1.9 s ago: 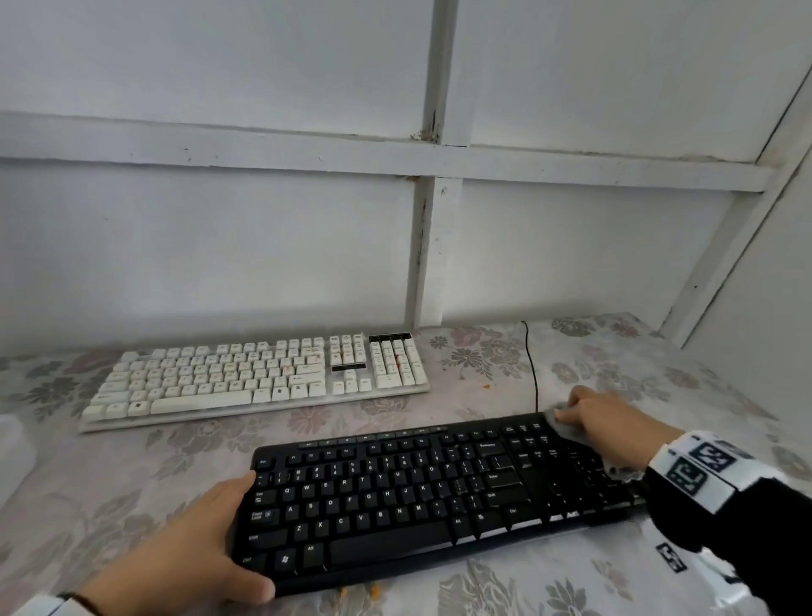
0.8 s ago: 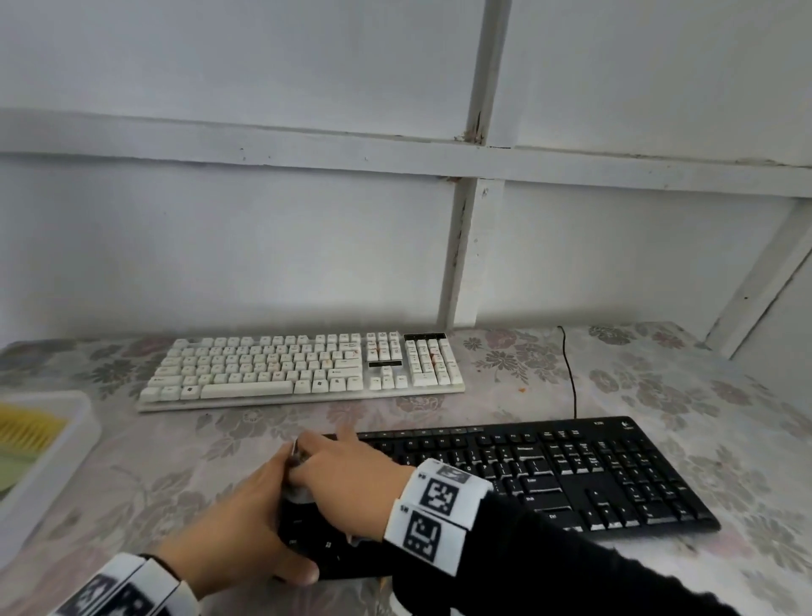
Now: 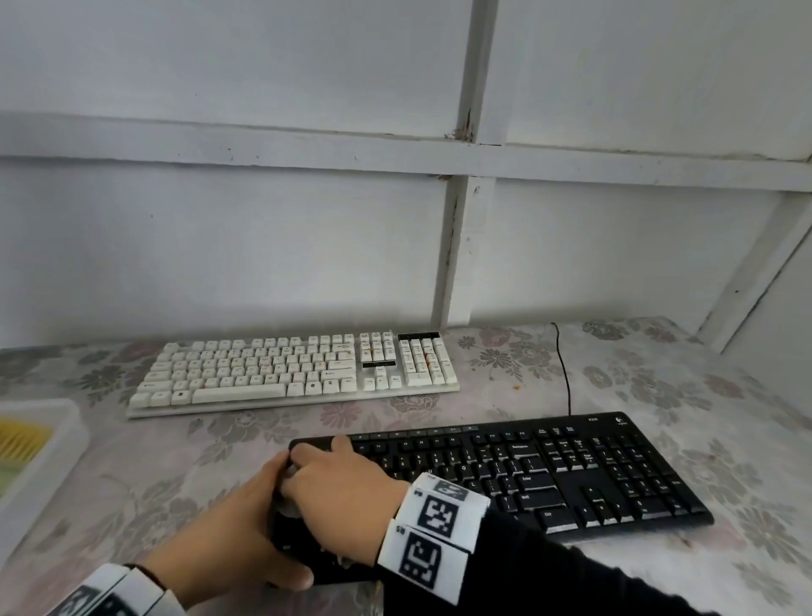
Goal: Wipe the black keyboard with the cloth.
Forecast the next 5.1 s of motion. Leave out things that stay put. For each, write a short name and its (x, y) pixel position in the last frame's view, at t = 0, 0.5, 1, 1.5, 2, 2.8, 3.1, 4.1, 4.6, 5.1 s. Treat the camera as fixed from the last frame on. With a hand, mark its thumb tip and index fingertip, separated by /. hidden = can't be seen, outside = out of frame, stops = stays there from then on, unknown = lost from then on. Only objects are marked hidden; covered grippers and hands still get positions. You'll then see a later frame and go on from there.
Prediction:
small grey cloth: (289, 503) (357, 464) (386, 468) (482, 460) (457, 456) (428, 465) (516, 454) (588, 438) (610, 439) (621, 446)
left hand: (315, 573)/(311, 436) (303, 582)/(323, 456) (310, 582)/(322, 457) (304, 589)/(327, 461) (307, 593)/(328, 454) (310, 584)/(325, 455) (310, 582)/(328, 457) (309, 575)/(323, 459) (309, 596)/(319, 457) (308, 608)/(323, 464)
right hand: (306, 497)/(302, 494) (386, 465)/(377, 479) (432, 470)/(405, 487) (521, 473)/(483, 468) (506, 464)/(457, 454) (476, 472)/(425, 466) (555, 457)/(519, 470) (570, 438)/(564, 437) (601, 434)/(603, 450) (603, 439)/(592, 439)

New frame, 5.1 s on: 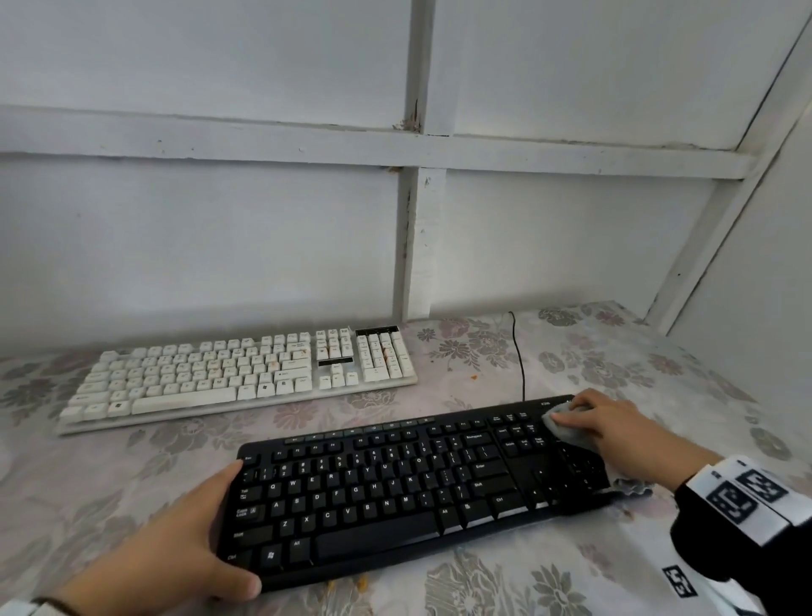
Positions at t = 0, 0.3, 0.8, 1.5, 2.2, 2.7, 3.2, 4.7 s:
small grey cloth: (568, 428) (549, 411) (246, 502) (336, 471) (285, 487) (346, 476) (418, 471) (544, 468)
left hand: outside/(272, 468) (250, 595)/(272, 480) (250, 598)/(276, 465) (248, 599)/(269, 480) (248, 597)/(274, 475) (248, 603)/(266, 476) (249, 604)/(265, 463) (256, 586)/(262, 456)
right hand: (551, 422)/(543, 422) (520, 412)/(537, 420) (281, 500)/(251, 502) (369, 468)/(355, 489) (321, 478)/(308, 504) (392, 468)/(372, 495) (446, 475)/(433, 488) (543, 450)/(567, 463)

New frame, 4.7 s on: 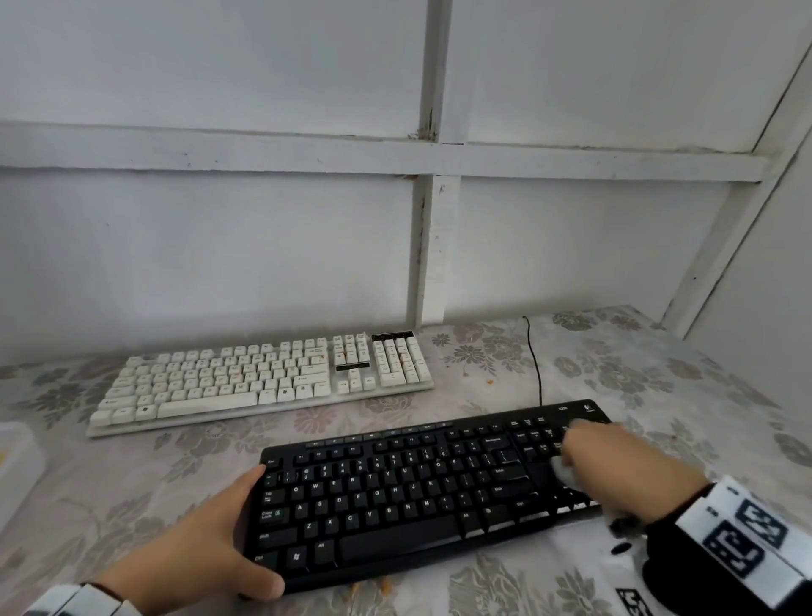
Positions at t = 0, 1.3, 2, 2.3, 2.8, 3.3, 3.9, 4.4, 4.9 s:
small grey cloth: (565, 472) (580, 442) (538, 444) (601, 437) (515, 440) (618, 510) (613, 442) (577, 442) (609, 431)
left hand: (283, 587)/(285, 460) (285, 578)/(285, 461) (280, 613)/(288, 469) (282, 615)/(284, 465) outside/(286, 465) outside/(284, 462) (293, 612)/(290, 460) outside/(286, 461) outside/(289, 468)
right hand: (563, 455)/(589, 468) (620, 455)/(599, 456) (548, 455)/(522, 445) (600, 435)/(599, 449) (525, 443)/(507, 443) (615, 490)/(600, 499) (597, 430)/(612, 453) (560, 437)/(559, 438) (604, 426)/(594, 432)

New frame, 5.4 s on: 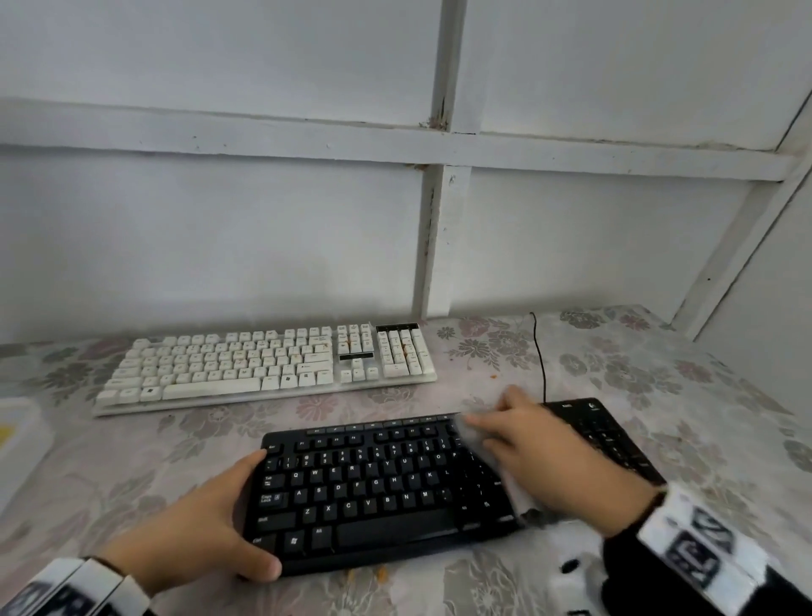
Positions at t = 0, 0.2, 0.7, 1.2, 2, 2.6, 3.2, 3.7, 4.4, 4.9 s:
small grey cloth: (477, 441) (293, 490) (359, 491) (267, 519) (288, 502) (413, 480) (519, 478) (430, 488) (532, 475) (575, 470)
left hand: (278, 580)/(287, 450) (274, 578)/(288, 453) (277, 572)/(282, 453) (272, 581)/(295, 463) (273, 583)/(292, 468) (275, 582)/(289, 467) (272, 593)/(292, 464) (272, 590)/(288, 451) (273, 607)/(288, 451) (269, 608)/(285, 454)
right hand: (464, 436)/(456, 436) (323, 494)/(306, 509) (396, 490)/(362, 502) (288, 507)/(277, 525) (316, 502)/(305, 522) (431, 468)/(421, 487) (521, 470)/(510, 475) (448, 485)/(419, 484) (531, 467)/(527, 480) (562, 463)/(553, 472)

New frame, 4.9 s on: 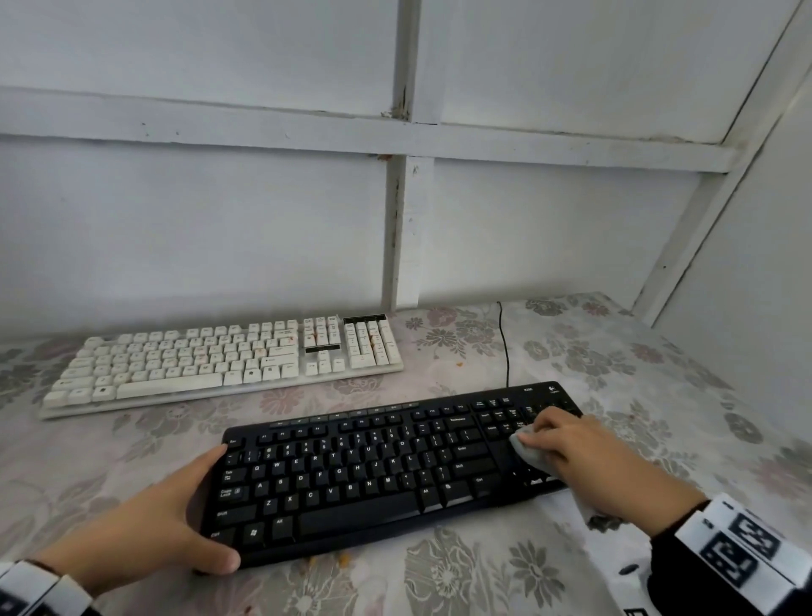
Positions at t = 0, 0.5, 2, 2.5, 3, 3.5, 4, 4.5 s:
small grey cloth: (533, 450) (596, 429) (220, 525) (355, 490) (226, 534) (312, 503) (314, 513) (372, 503)
left hand: (224, 599)/(245, 448) (226, 598)/(246, 444) (224, 568)/(239, 445) (219, 586)/(235, 443) (221, 583)/(237, 446) (220, 596)/(240, 447) (219, 584)/(239, 444) (221, 580)/(238, 444)
right hand: (519, 443)/(513, 452) (570, 417)/(583, 439) (252, 516)/(238, 512) (406, 480)/(373, 513) (252, 520)/(233, 539) (322, 481)/(339, 494) (355, 495)/(329, 516) (397, 498)/(354, 502)

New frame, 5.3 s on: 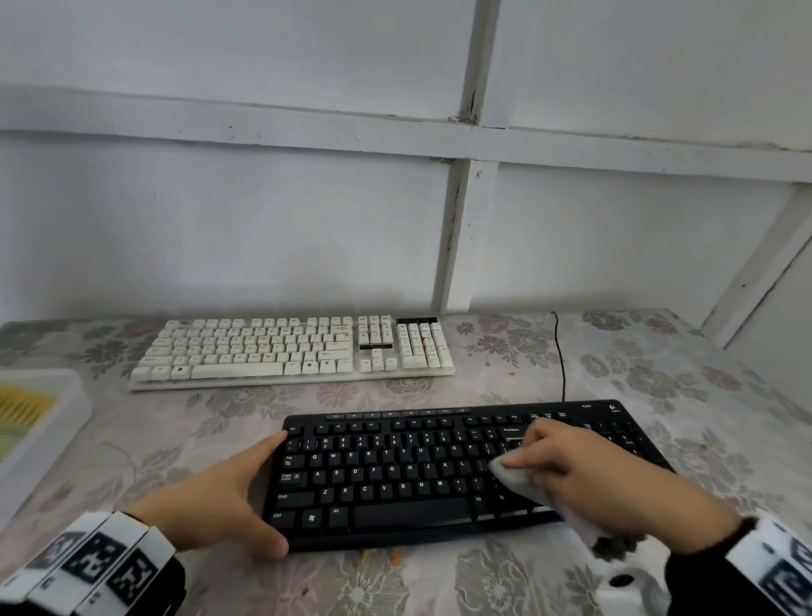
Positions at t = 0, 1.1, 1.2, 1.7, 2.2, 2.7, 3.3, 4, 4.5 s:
small grey cloth: (520, 480) (441, 490) (452, 495) (567, 475) (620, 469) (615, 479) (622, 478) (673, 472) (669, 479)
left hand: (284, 555)/(293, 430) (285, 565)/(295, 431) (283, 559)/(294, 428) (281, 568)/(297, 432) (277, 578)/(299, 433) stops
right hand: (514, 467)/(489, 474) (454, 475)/(437, 487) (472, 487)/(447, 496) (574, 459)/(560, 471) (615, 458)/(622, 477) (616, 478)/(606, 479) (610, 467)/(602, 474) (668, 474)/(668, 479) (681, 481)/(667, 482)

